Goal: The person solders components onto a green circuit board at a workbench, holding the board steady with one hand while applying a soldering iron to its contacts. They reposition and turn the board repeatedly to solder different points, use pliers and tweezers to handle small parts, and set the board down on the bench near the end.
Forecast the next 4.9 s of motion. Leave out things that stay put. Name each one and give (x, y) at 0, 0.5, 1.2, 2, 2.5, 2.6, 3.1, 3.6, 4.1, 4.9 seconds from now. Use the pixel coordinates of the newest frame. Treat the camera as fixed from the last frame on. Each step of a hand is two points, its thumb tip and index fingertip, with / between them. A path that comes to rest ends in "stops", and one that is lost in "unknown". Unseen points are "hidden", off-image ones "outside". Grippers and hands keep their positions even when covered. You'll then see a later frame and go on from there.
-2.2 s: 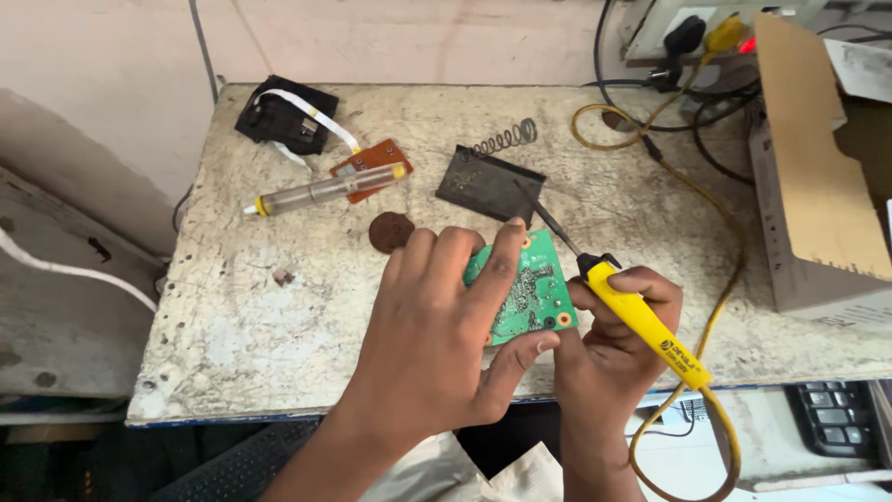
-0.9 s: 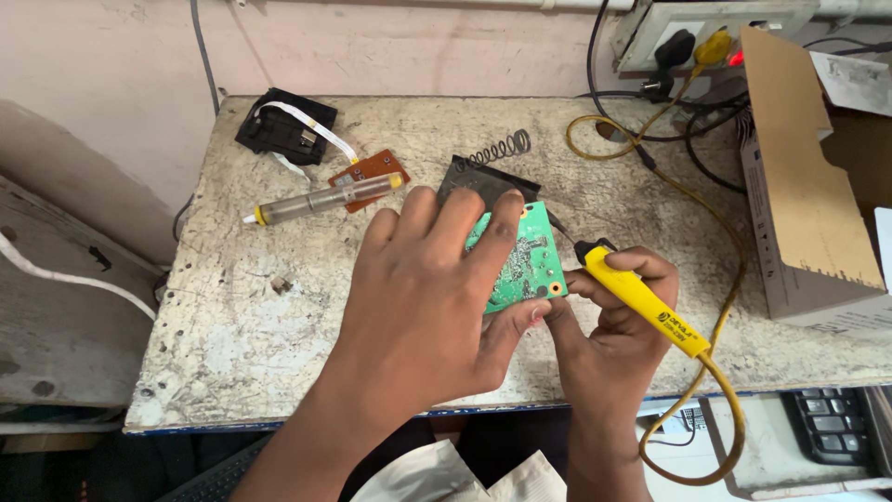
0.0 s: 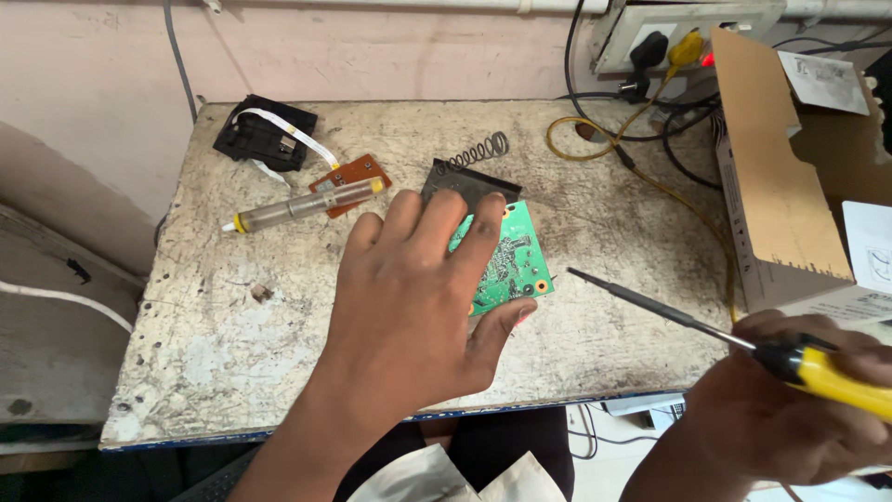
green circuit board: (499, 259) (474, 236) (424, 271) (404, 252) (396, 256) (392, 262) (390, 276) (389, 292) (409, 321) (425, 281)
yellow soldering iron: (794, 363) (734, 320) (690, 267) (639, 158) (551, 117) (536, 115) (509, 103) (477, 117) (574, 144) (589, 280)
left hand: (519, 314)/(490, 207) (502, 288)/(469, 181) (453, 320)/(418, 215) (430, 307)/(397, 195) (422, 307)/(392, 202) (418, 315)/(391, 207) (420, 338)/(389, 218) (406, 355)/(388, 241) (426, 384)/(407, 267) (444, 327)/(423, 235)
right hand: (827, 416)/(818, 375) (780, 373)/(786, 325) (769, 315)/(731, 282) (701, 134)/(651, 163) (569, 72)/(554, 107) (549, 67)/(544, 108) (504, 48)/(514, 87) (467, 58)/(473, 93) (596, 92)/(586, 116) (574, 279)/(581, 274)

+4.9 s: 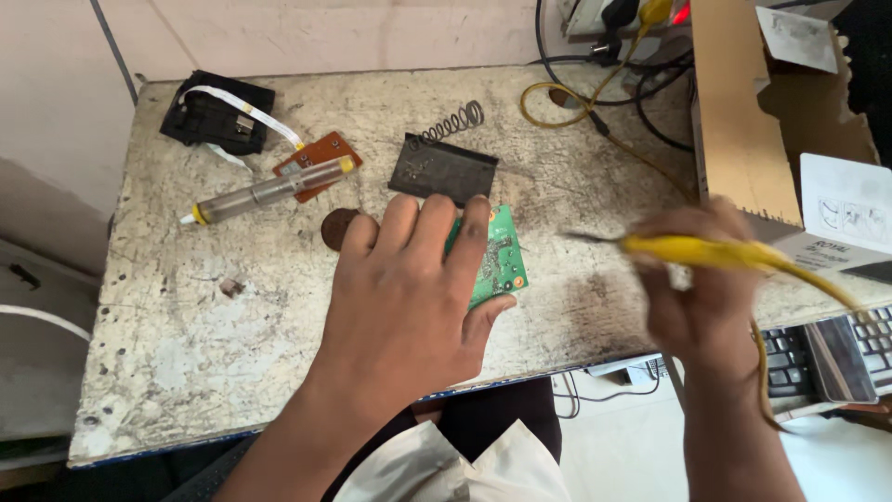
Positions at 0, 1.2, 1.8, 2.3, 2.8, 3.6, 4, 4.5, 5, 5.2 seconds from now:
green circuit board: (484, 258) (439, 270) (425, 284) (428, 278) (428, 279) (229, 331) (241, 349) (93, 313) (96, 290) (113, 290)
yellow soldering iron: (655, 247) (576, 282) (553, 306) (567, 323) (596, 318) (440, 347) (457, 367) (472, 339) (454, 318) (465, 315)
black soldering iron stand with spring: (443, 170) (443, 170) (443, 170) (450, 197) (428, 188) stops
left hand: (506, 307)/(480, 207) (472, 316)/(428, 215) (457, 329)/(409, 224) (455, 325)/(412, 220) (456, 323)/(411, 221) (275, 383)/(199, 275) (293, 408)/(208, 283) (148, 381)/(47, 248) (151, 350)/(56, 225) (164, 346)/(72, 223)
right hand: (637, 246)/(645, 240) (561, 290)/(589, 277) (523, 322)/(571, 304) (548, 325)/(583, 324) (589, 328)/(615, 334) (429, 351)/(462, 345) (449, 385)/(477, 381) (520, 374)/(512, 347) (502, 330)/(475, 329) (519, 325)/(479, 330)

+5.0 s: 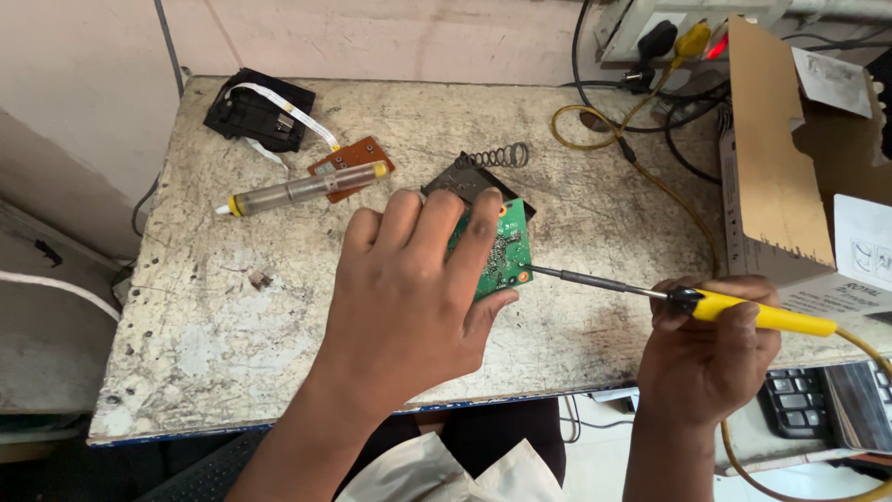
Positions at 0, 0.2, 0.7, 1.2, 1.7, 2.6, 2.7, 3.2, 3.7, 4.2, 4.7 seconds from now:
green circuit board: (492, 251) (504, 252) (515, 270) (533, 288) (540, 301) (515, 325) (516, 325) (517, 336) (496, 350) (502, 336) (508, 325)
yellow soldering iron: (693, 303) (697, 301) (698, 310) (698, 316) (699, 338) (668, 351) (669, 352) (668, 365) (681, 422) (692, 414) (687, 396)
left hand: (508, 301)/(493, 201) (516, 299)/(506, 200) (520, 307)/(524, 222) (529, 326)/(544, 248) (539, 337)/(549, 263) (517, 359)/(519, 293) (516, 360)/(519, 294) (515, 363)/(521, 299) (515, 397)/(498, 304) (521, 390)/(501, 288) (527, 376)/(509, 273)
right hand: (753, 313)/(714, 313) (762, 311)/(711, 314) (758, 320)/(715, 317) (741, 324)/(715, 320) (736, 349)/(717, 339) (705, 364)/(684, 351) (703, 364)/(685, 354) (704, 379)/(693, 362) (718, 450)/(711, 423) (733, 439)/(715, 421) (727, 419)/(695, 412)

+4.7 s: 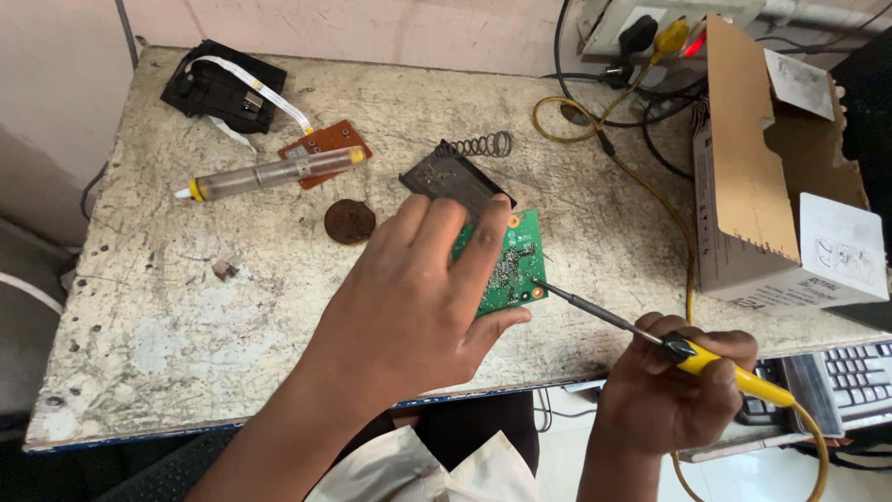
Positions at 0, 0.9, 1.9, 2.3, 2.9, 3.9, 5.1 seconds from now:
green circuit board: (500, 264) (493, 249) (461, 266) (449, 255) (350, 137) (461, 109) hidden
yellow soldering iron: (683, 351) (663, 330) (659, 408) (682, 417) (544, 460) (563, 412) outside
left hand: (521, 323)/(504, 200) (508, 307)/(496, 192) (480, 322)/(462, 203) (470, 316)/(442, 184) (417, 258)/outside (493, 210)/outside unknown
right hand: (726, 371)/(691, 368) (704, 342)/(669, 344) (695, 437)/(696, 412) (713, 461)/(712, 426) (506, 483)/outside (517, 407)/(555, 443) outside

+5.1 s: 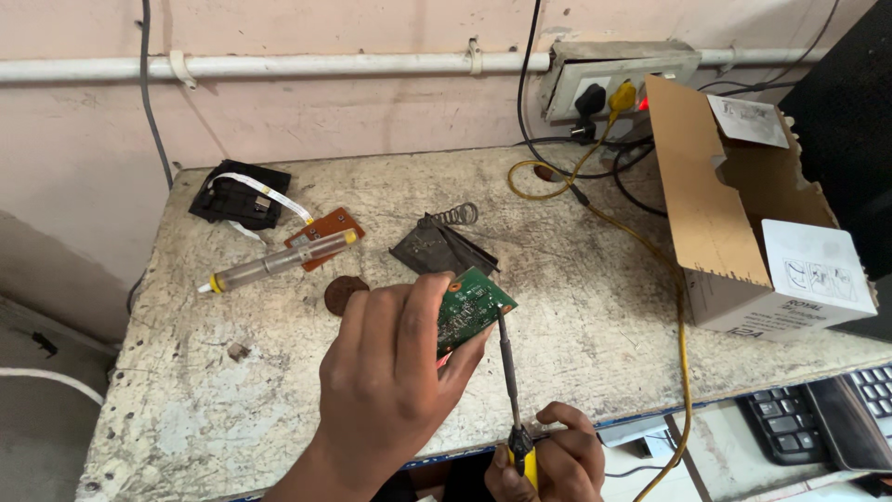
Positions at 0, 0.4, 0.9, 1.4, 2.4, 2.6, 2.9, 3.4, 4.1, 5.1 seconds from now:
green circuit board: (463, 310) (456, 305) (415, 342) (354, 352) outside outside (198, 459) (201, 455) (224, 481) (173, 472)
yellow soldering iron: (521, 449) (515, 449) (489, 479) (486, 481) (370, 497) (369, 459) (340, 422) (345, 469) (332, 424) (291, 427)
black tweezers: hidden hidden hidden hidden outside outside (257, 488) hidden hidden (414, 479)
left hand: (479, 319)/(440, 267) (474, 325)/(432, 265) (393, 336)/(398, 304) (379, 381)/(329, 320) outside/(141, 452) outside/(161, 426) outside/(121, 419) outside/(137, 417) outside/(143, 448) outside/(79, 452)
right hand: (499, 442)/(511, 466) (494, 454)/(507, 466) (476, 475)/outside (480, 479)/(499, 495) outside outside/(385, 494) (294, 473)/(352, 452) (298, 464)/(338, 496) (298, 464)/(344, 449) (269, 469)/(290, 457)

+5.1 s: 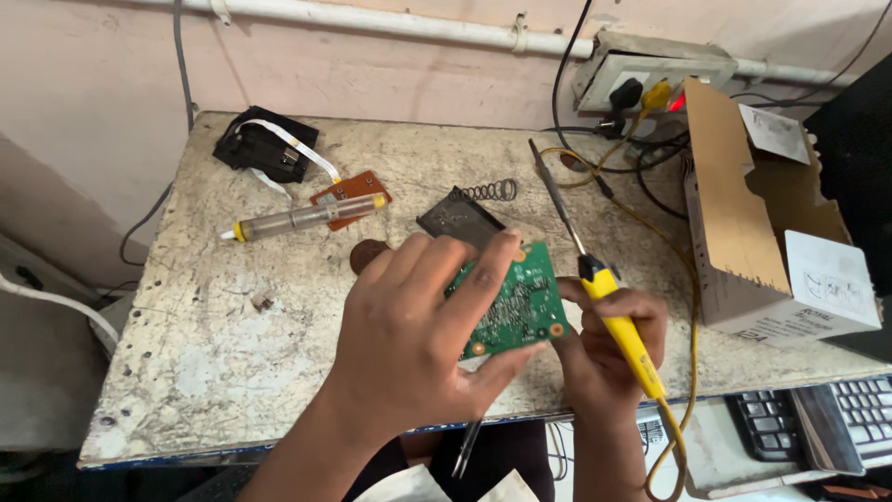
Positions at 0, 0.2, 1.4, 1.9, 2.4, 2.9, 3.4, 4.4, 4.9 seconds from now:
green circuit board: (509, 301) (553, 300) (575, 271) (623, 303) (606, 341) (603, 342) (601, 339) (599, 326) (584, 312)
yellow soldering iron: (598, 280) (638, 287) (764, 329) (732, 317) (704, 318) (691, 315) (689, 313) (722, 342) (670, 393)
left hand: (535, 355)/(515, 237) (574, 351)/(562, 236) (581, 298)/(586, 217) (661, 352)/(608, 256) (565, 333)/(640, 321) (568, 338)/(638, 325) (564, 327)/(638, 326) (578, 314)/(632, 307) (566, 301)/(614, 295)
right hand: (554, 325)/(607, 305) (598, 325)/(641, 315) (811, 393)/(757, 334) (782, 358)/(744, 333) (727, 350)/(708, 331) (713, 345)/(696, 327) (710, 344)/(694, 326) (739, 375)/(725, 352) (695, 386)/(688, 391)

